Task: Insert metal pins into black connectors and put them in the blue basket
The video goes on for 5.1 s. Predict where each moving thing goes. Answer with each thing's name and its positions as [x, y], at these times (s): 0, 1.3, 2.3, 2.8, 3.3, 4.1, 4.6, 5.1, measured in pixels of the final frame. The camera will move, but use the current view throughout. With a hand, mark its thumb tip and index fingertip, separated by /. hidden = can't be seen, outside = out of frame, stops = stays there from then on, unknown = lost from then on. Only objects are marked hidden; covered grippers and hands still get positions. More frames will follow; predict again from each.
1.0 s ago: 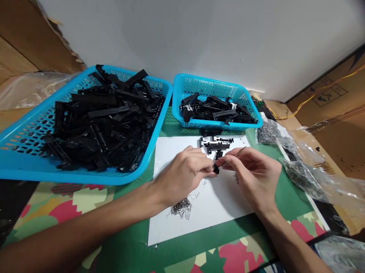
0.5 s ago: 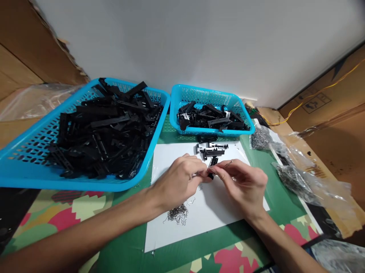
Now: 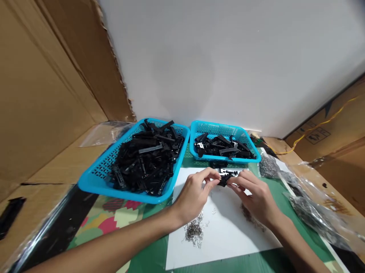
black plastic connector: [225, 180] [197, 173] stops
black plastic connector: hidden [226, 169] [228, 184] [231, 180] [231, 184] [227, 187] [226, 191] [224, 192]
left hand: [217, 180]/[220, 181] [212, 171]/[224, 180] [231, 190]/[228, 178] [229, 194]/[232, 196] [234, 200]/[236, 197] [229, 198]/[230, 201] [228, 195]/[229, 184] [231, 198]/[226, 195]
right hand: [231, 183]/[226, 184] [231, 183]/[230, 180] [270, 215]/[270, 223] [272, 218]/[274, 226] [233, 190]/[235, 198] [234, 195]/[230, 198] [245, 191]/[243, 195] [237, 191]/[234, 194]

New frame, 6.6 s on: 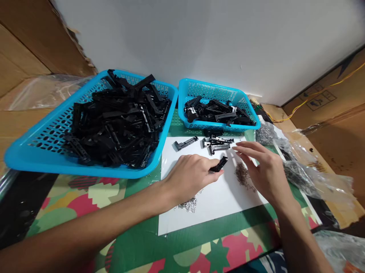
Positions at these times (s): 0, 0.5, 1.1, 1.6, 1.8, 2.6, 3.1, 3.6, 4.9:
black plastic connector: [219, 165] [220, 166] [216, 161] [208, 154] [208, 154] [218, 153] [220, 146] [226, 152] [220, 162]
thin metal pin: hidden hidden hidden hidden hidden hidden [248, 170] [235, 181] hidden
left hand: [222, 172]/[221, 165] [221, 172]/[223, 164] [222, 163]/[221, 162] [222, 156]/[226, 154] [222, 154]/[225, 156] [224, 165]/[226, 167] [225, 157]/[225, 148] [233, 170]/[221, 150] [217, 168]/[216, 171]
right hand: [240, 152]/[232, 152] [231, 150]/[238, 155] [240, 154]/[242, 156] [207, 187]/[201, 193] [208, 186]/[203, 193] [230, 163]/[228, 166] [243, 161]/[238, 162] [237, 169]/[225, 170] [239, 159]/[225, 152]

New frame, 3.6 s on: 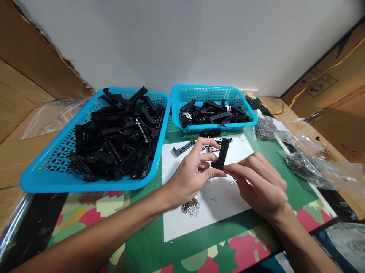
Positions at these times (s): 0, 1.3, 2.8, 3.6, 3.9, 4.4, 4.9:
black plastic connector: [183, 149] [183, 149] [183, 149] [183, 149] [182, 150] [224, 153] [226, 165]
black plastic connector: [222, 154] [219, 164] [218, 167] [220, 161] [222, 161] [226, 162] [226, 162]
thin metal pin: [233, 182] hidden [234, 155] hidden hidden hidden hidden
left hand: [231, 172]/[217, 152] [217, 169]/[216, 172] [217, 170]/[216, 177] [214, 164]/[216, 162] [210, 166]/[209, 171] [220, 170]/[215, 163] [226, 177]/[233, 163]
right hand: [235, 170]/[222, 173] [237, 159]/[221, 153] [219, 159]/[221, 160] [226, 149]/[215, 147] [191, 146]/[184, 144] [237, 155]/[240, 159] [255, 172]/[257, 176]

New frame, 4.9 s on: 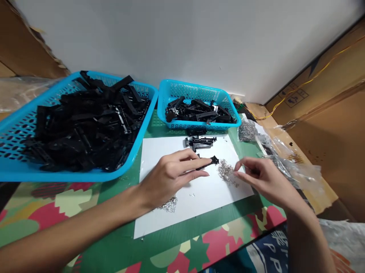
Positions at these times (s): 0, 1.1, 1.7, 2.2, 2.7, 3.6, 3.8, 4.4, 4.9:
black plastic connector: [205, 163] [204, 160] [206, 163] [207, 176] [207, 175] [208, 174] [207, 174] [208, 172] [205, 168]
thin metal pin: hidden [222, 162] [229, 160] [224, 164] [222, 162] hidden hidden hidden hidden
left hand: [205, 175]/[213, 161] [205, 171]/[207, 169] [206, 174]/[211, 169] [207, 185]/[211, 179] [208, 186]/[210, 180] [206, 182]/[210, 177] [205, 183]/[209, 180] [204, 181]/[210, 178] [206, 172]/[210, 171]
right hand: [233, 172]/[236, 176] [210, 169]/[210, 174] [217, 165]/[216, 172] [219, 168]/[224, 177] [216, 167]/[221, 175] [220, 169]/[222, 177] [230, 166]/[222, 168] [222, 161]/[223, 165] [230, 162]/[227, 163]

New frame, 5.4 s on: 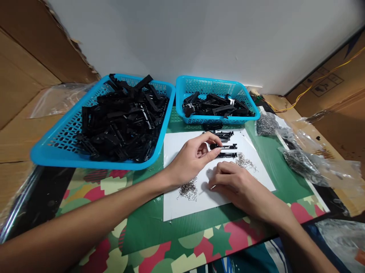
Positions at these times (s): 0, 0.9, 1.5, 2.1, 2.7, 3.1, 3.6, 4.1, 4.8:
black plastic connector: [222, 147] [221, 152] [224, 153] [229, 144] [232, 147] [234, 155] [224, 168] [225, 166] [220, 165]
thin metal pin: [213, 187] [249, 153] [246, 163] [243, 174] [242, 178] [250, 171] [249, 158] [249, 145] [242, 146]
left hand: [222, 149]/[222, 147] [225, 159]/[227, 158] [221, 159]/[225, 160] [222, 159]/[220, 157] [222, 160]/[224, 157] [224, 164]/[228, 162] [225, 172]/[226, 168] [220, 169]/[223, 165] [220, 167]/[221, 165]
right hand: [212, 183]/[209, 191] [232, 148]/[230, 155] [230, 160]/[228, 160] [233, 159]/[230, 162] [230, 162]/[227, 163] [236, 164]/[231, 161] [237, 171]/[231, 172] [237, 150]/[233, 156] [230, 151]/[230, 160]

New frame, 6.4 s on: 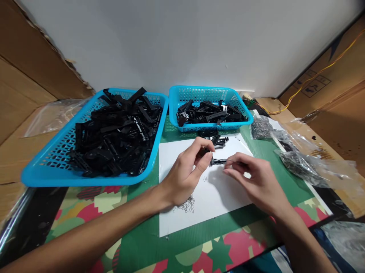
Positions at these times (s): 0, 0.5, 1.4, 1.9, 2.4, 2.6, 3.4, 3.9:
black plastic connector: [203, 152] [220, 163] [220, 158] [221, 162] [222, 164] [224, 162] [217, 169] [213, 170]
thin metal pin: hidden hidden [239, 186] [235, 197] [232, 195] [233, 189] hidden hidden
left hand: [212, 153]/[214, 153] [228, 165]/[226, 178] [227, 177]/[214, 153] [229, 187]/[217, 158] [228, 182]/[223, 163] [226, 182]/[231, 166] [216, 175]/[217, 169] [213, 173]/[212, 174]
right hand: [224, 169]/[226, 173] [230, 171]/[231, 173] [236, 175]/[229, 179] [233, 181]/[226, 186] [233, 180]/[222, 185] [238, 173]/[225, 178] [230, 167]/[220, 170] [214, 159]/[219, 162]

